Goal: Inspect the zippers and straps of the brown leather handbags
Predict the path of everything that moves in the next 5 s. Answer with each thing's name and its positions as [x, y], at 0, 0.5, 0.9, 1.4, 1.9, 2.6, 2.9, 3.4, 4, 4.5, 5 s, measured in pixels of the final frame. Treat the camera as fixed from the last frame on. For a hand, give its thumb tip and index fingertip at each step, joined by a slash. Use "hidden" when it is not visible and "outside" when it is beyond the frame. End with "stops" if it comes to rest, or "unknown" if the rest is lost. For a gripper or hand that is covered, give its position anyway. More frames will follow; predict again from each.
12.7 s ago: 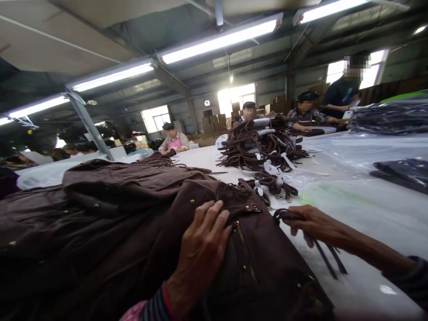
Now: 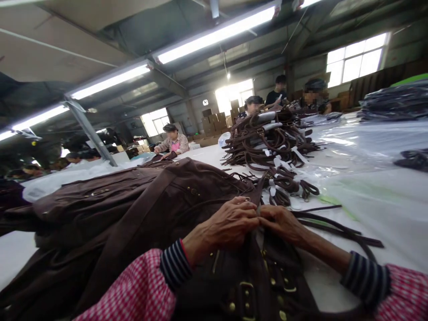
brown leather handbag: [204, 236] [203, 241] [203, 241] [200, 224] [195, 237] [204, 208] [203, 211] [205, 213] [202, 216] [204, 214] [201, 237]
small green tag: hidden hidden hidden hidden hidden hidden hidden hidden hidden [356, 201] [285, 205]
left hand: [250, 232]/[253, 234] [233, 210]/[222, 211] [235, 213]/[226, 218] [232, 213]/[227, 221] [230, 218]/[232, 216] [233, 227]/[231, 229] [232, 224]/[229, 226] [233, 224]/[229, 225] [233, 223]/[229, 225] [235, 229]/[237, 232] [233, 231]/[235, 232]
right hand: [255, 221]/[264, 229] [260, 225]/[255, 220] [246, 212]/[245, 211] [239, 213]/[239, 210] [239, 221]/[241, 228] [237, 225]/[234, 219] [293, 199]/[290, 202] [372, 211]/[364, 209] [359, 209]/[359, 211] [356, 198]/[356, 202] [281, 204]/[289, 210]

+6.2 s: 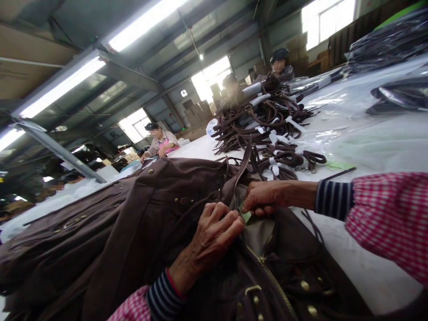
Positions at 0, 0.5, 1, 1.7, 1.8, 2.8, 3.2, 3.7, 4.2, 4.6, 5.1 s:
brown leather handbag: [207, 245] [208, 244] [206, 244] [210, 248] [209, 250] [214, 247] [213, 253] [211, 258] [209, 257] [208, 240] [207, 216]
left hand: [239, 227]/[241, 228] [242, 227]/[244, 225] [251, 232]/[245, 234] [246, 226]/[243, 227] [244, 238]/[247, 229] [230, 219]/[232, 230] [227, 221]/[231, 231] [223, 237]/[237, 240] [231, 214]/[236, 211] [234, 207]/[239, 203] [237, 198]/[239, 200]

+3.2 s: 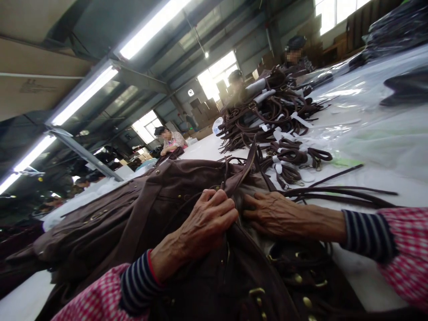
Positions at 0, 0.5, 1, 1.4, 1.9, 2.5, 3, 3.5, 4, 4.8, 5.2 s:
brown leather handbag: [214, 245] [212, 250] [210, 249] [211, 234] [209, 213] [210, 212] [211, 215] [214, 218] [211, 221] [208, 215] [208, 216]
left hand: [226, 217]/[230, 226] [223, 232]/[236, 235] [230, 211]/[236, 208] [234, 205]/[240, 200] [239, 196]/[241, 198] [237, 194]/[238, 194] [237, 196]/[238, 198] [238, 199]/[238, 199] [238, 196]/[239, 198] stops

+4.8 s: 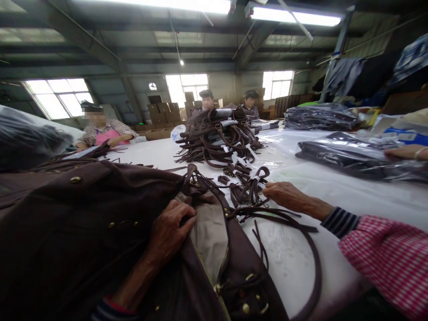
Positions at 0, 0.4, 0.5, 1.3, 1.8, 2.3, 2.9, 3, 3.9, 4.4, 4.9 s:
brown leather handbag: [147, 245] [147, 248] [146, 248] [153, 253] [145, 279] [151, 279] [151, 276] stops
left hand: [193, 217]/[193, 219] [193, 217]/[193, 219] [193, 218]/[193, 219] [192, 221]/[194, 223] [191, 218]/[195, 219] [189, 217]/[192, 222] [188, 217]/[191, 222] [189, 217]/[191, 223] [186, 224]/[193, 221] [192, 219]/[193, 223] [184, 209]/[188, 214]
right hand: [275, 195]/[272, 201] [267, 199]/[261, 199] [266, 201]/[262, 201] [256, 189]/[254, 190] [210, 213]/[207, 217] [204, 220]/[205, 226] [203, 222]/[203, 227] [203, 223]/[203, 227] [201, 225]/[199, 226] [204, 225]/[199, 226] [219, 214]/[219, 221]

